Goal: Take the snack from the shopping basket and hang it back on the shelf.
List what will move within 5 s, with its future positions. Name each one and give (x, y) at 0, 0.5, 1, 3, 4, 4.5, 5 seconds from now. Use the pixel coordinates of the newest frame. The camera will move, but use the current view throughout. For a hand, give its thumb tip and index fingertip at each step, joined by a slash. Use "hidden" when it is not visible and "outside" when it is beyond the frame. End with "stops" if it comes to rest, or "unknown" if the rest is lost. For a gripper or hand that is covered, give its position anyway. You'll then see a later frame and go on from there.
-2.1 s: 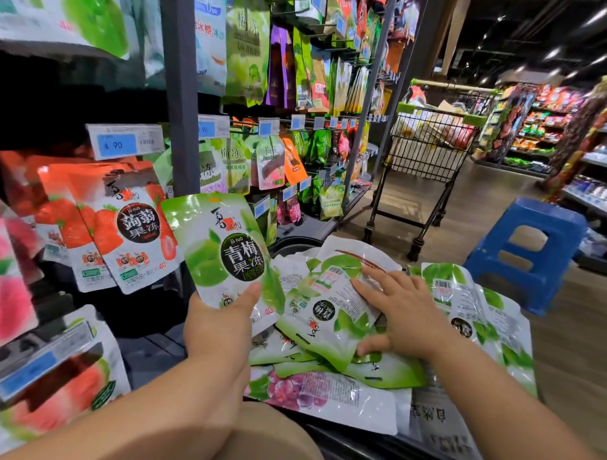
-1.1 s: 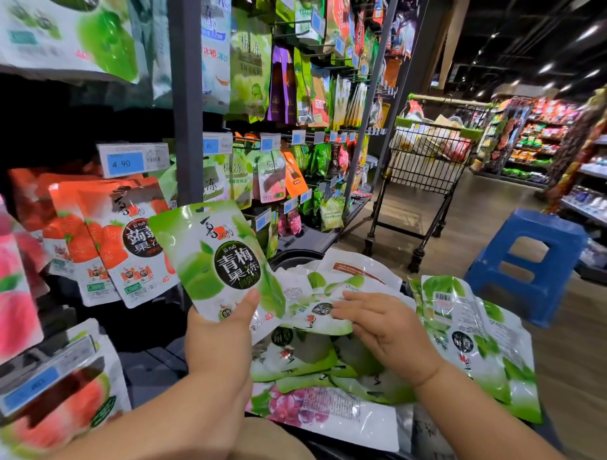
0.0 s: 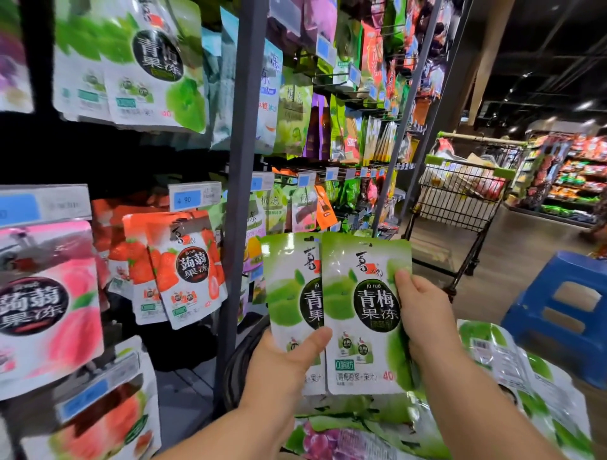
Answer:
green plum jelly pouch: (296, 308) (247, 293) (172, 249) (66, 98) (190, 81) (171, 75) (165, 79)
green plum jelly pouch: (368, 313) (311, 287) (237, 236) (170, 66) outside hidden hidden
left hand: (335, 330)/(308, 301) (280, 309)/(265, 291) (207, 255)/(188, 246) (56, 52)/(36, 51) (169, 29)/(163, 50) (158, 50)/(98, 7) (141, 52)/(106, 2)
right hand: (397, 265)/(388, 293) (334, 247)/(328, 252) (230, 286)/(261, 238) (180, 92)/(211, 69) (189, 72)/(209, 52) (179, 67)/(187, 42) (151, 79)/(173, 44)

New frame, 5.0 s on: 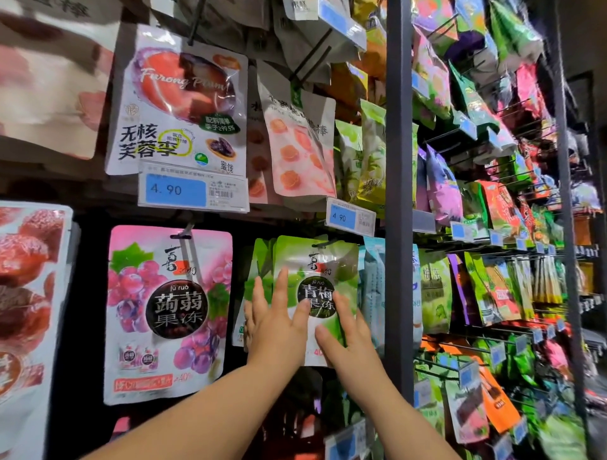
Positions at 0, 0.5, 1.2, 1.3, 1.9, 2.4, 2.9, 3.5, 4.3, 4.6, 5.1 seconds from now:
green plum jelly pouch: (315, 296) (289, 294) stops
left hand: (304, 297)/(282, 264) (275, 294)/(253, 267) (357, 427)/(317, 372) outside outside outside outside outside outside outside outside
right hand: (313, 323)/(330, 285) (293, 319)/(303, 282) (379, 408)/(369, 385) outside unknown

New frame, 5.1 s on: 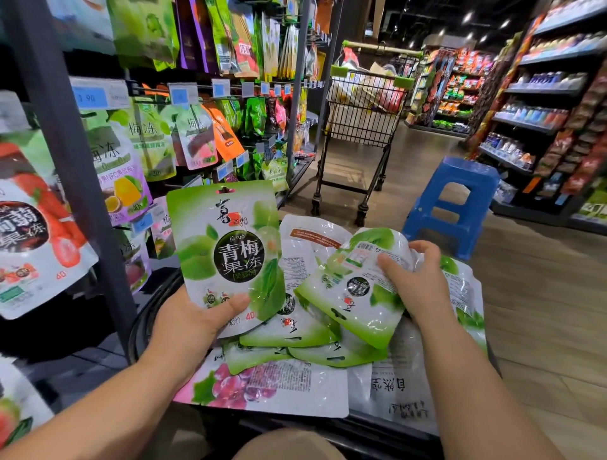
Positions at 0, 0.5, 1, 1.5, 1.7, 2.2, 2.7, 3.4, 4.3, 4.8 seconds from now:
green plum jelly pouch: (230, 256) (217, 251) (224, 253) (212, 249) (207, 248) (205, 249) (228, 256) (229, 247) outside outside
green plum jelly pouch: (360, 285) (311, 267) (305, 277) (298, 278) (296, 278) (337, 249) (324, 295) (315, 243) outside hidden
left hand: (248, 302)/(236, 274) (238, 294)/(224, 269) (240, 296)/(228, 275) (235, 291)/(220, 273) (232, 290)/(217, 267) (231, 289)/(215, 269) (245, 296)/(228, 269) (245, 283)/(234, 260) outside unknown
right hand: (380, 252)/(407, 244) (345, 298)/(348, 258) (338, 291)/(331, 271) (325, 285)/(330, 280) (328, 278)/(336, 279) (383, 237)/(386, 260) (333, 285)/(353, 271) (335, 247)/(338, 238) outside/(42, 120) outside

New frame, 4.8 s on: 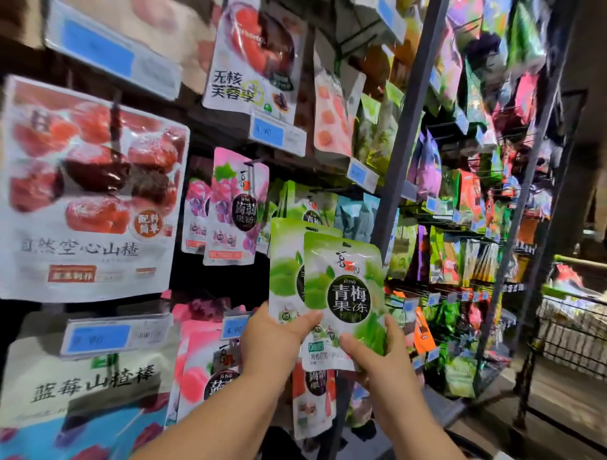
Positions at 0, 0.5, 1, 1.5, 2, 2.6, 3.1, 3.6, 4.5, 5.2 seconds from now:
green plum jelly pouch: (289, 280) (292, 260) (276, 253) (269, 253) (295, 248) (342, 246) (345, 234) (336, 230) (321, 231) (313, 234)
green plum jelly pouch: (344, 299) (358, 236) (347, 221) (335, 220) (312, 213) stops
left hand: (327, 311)/(306, 302) (305, 277)/(292, 265) (292, 266)/(283, 256) (284, 264)/(273, 253) (306, 260)/(300, 249) (349, 251)/(344, 245) (353, 243)/(339, 238) (346, 239)/(330, 231) (324, 239)/(313, 213) (318, 252)/(307, 231)
right hand: (340, 343)/(377, 299) (353, 265)/(383, 246) (344, 248)/(371, 231) (335, 245)/(360, 228) (340, 247)/(338, 249) (356, 265)/(368, 248) (362, 252)/(371, 242) (351, 247)/(358, 235) (330, 248)/(344, 228) (329, 268)/(342, 245)

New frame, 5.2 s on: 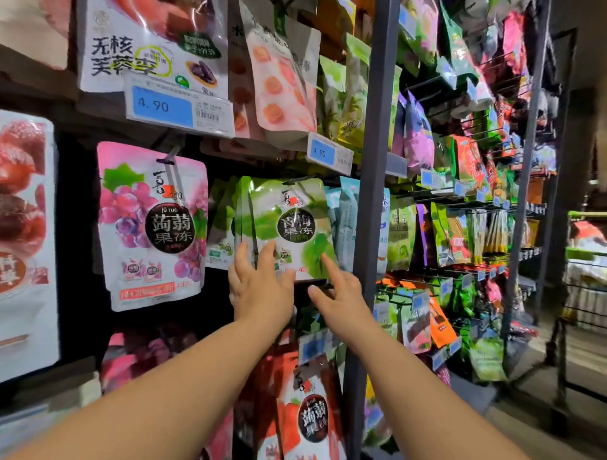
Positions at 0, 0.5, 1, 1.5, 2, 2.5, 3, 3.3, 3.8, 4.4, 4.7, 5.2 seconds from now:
left hand: (289, 265)/(273, 240) outside/(404, 442) outside outside outside outside outside outside outside outside outside outside
right hand: (308, 283)/(322, 250) (449, 441)/(436, 424) outside outside outside outside outside outside outside outside outside outside

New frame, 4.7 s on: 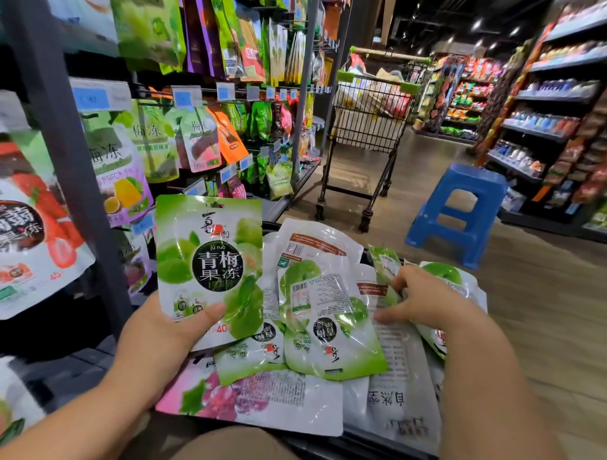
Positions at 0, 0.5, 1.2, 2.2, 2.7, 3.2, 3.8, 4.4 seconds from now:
green plum jelly pouch: (211, 268) (209, 270) (195, 267) (208, 270) (203, 265) (113, 229) outside hidden
green plum jelly pouch: (389, 275) (403, 261) (329, 263) (317, 255) (302, 254) (288, 209) (17, 174) outside
left hand: (226, 303)/(213, 285) (223, 307)/(208, 282) (216, 303)/(199, 280) (224, 309)/(204, 290) (218, 302)/(201, 279) (147, 269)/(107, 249) outside outside
right hand: (371, 318)/(389, 292) (410, 230)/(422, 241) (327, 211)/(340, 206) (326, 225)/(362, 199) (278, 294)/(290, 271) (260, 255)/(266, 251) (16, 206)/(60, 167) outside

